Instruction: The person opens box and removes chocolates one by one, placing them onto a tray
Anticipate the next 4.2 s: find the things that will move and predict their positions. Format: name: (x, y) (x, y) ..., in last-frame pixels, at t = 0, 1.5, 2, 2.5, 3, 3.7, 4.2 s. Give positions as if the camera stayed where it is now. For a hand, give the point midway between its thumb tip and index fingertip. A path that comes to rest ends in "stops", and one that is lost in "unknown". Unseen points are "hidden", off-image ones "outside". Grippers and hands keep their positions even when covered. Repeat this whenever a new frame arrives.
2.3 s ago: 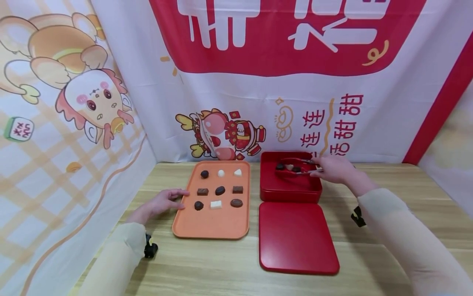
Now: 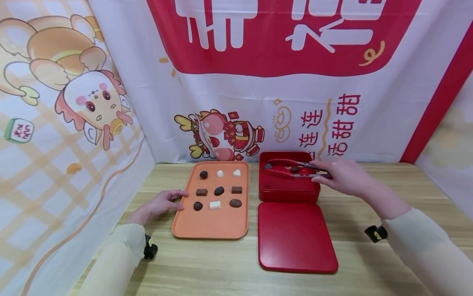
red-tipped metal tongs: (296, 169) (244, 206) (226, 211) (220, 211) (221, 212) (247, 197) (281, 184)
dark teardrop-shaped chocolate: (268, 166) (218, 212) (199, 220) (194, 220) stops
right hand: (308, 173) (254, 205) (235, 211) (231, 213) (229, 213) (256, 197) (291, 188)

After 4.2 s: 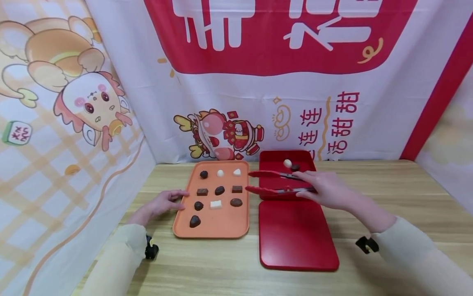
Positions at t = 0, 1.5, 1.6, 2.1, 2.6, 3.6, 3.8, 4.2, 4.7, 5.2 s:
red-tipped metal tongs: (281, 183) (309, 165) (308, 166) (306, 165) (306, 167) (305, 167) (306, 166) (306, 166) (300, 174) (291, 186)
white oval chocolate: (287, 163) (287, 163) (287, 163) (287, 163) (284, 166) (282, 166) (282, 165) (279, 165) (271, 171) (257, 186)
right hand: (291, 186) (314, 171) (313, 170) (310, 169) (311, 171) (312, 169) (314, 170) (316, 171) (313, 177) (302, 190)

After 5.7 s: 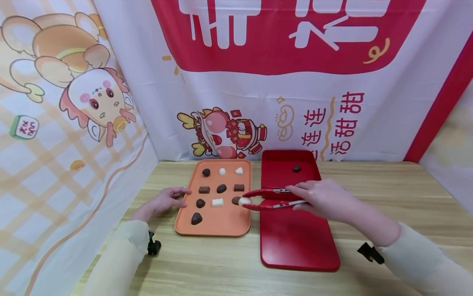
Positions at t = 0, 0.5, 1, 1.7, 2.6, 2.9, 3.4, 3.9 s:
red-tipped metal tongs: (276, 198) (256, 207) (246, 210) (246, 210) (278, 195) (289, 186) (309, 176) (322, 170)
white oval chocolate: (245, 201) (228, 213) (218, 218) stops
right hand: (287, 201) (266, 208) (252, 212) (253, 211) (285, 197) (298, 189) (318, 178) (330, 172)

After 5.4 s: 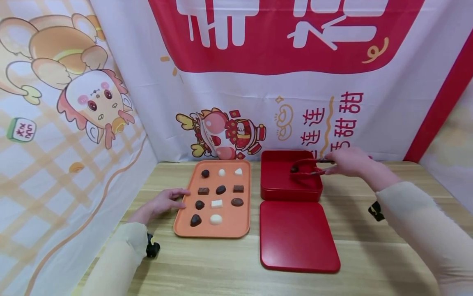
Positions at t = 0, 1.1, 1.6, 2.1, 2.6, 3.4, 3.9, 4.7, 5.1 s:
red-tipped metal tongs: (314, 167) (313, 169) (314, 169) (315, 166) (305, 171) (287, 192) (274, 204) (265, 209) (263, 209)
brown ridged oval chocolate: (295, 169) (292, 172) (292, 170) (290, 166) (278, 170) (255, 194) (244, 209) (237, 216) (236, 217)
right hand: (320, 168) (319, 170) (320, 170) (322, 168) (316, 174) (298, 194) (285, 205) (273, 209) (272, 208)

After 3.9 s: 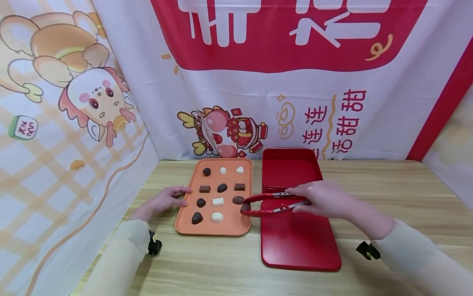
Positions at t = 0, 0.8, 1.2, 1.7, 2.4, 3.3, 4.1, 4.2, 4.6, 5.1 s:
red-tipped metal tongs: (275, 203) (266, 208) (265, 208) (270, 205) (314, 197) (368, 180) (374, 181) (373, 181) (366, 183) (367, 186)
brown ridged oval chocolate: (245, 208) (238, 215) stops
right hand: (286, 204) (275, 208) (273, 207) (282, 206) (324, 202) (374, 187) (378, 186) (377, 186) (369, 189) (368, 195)

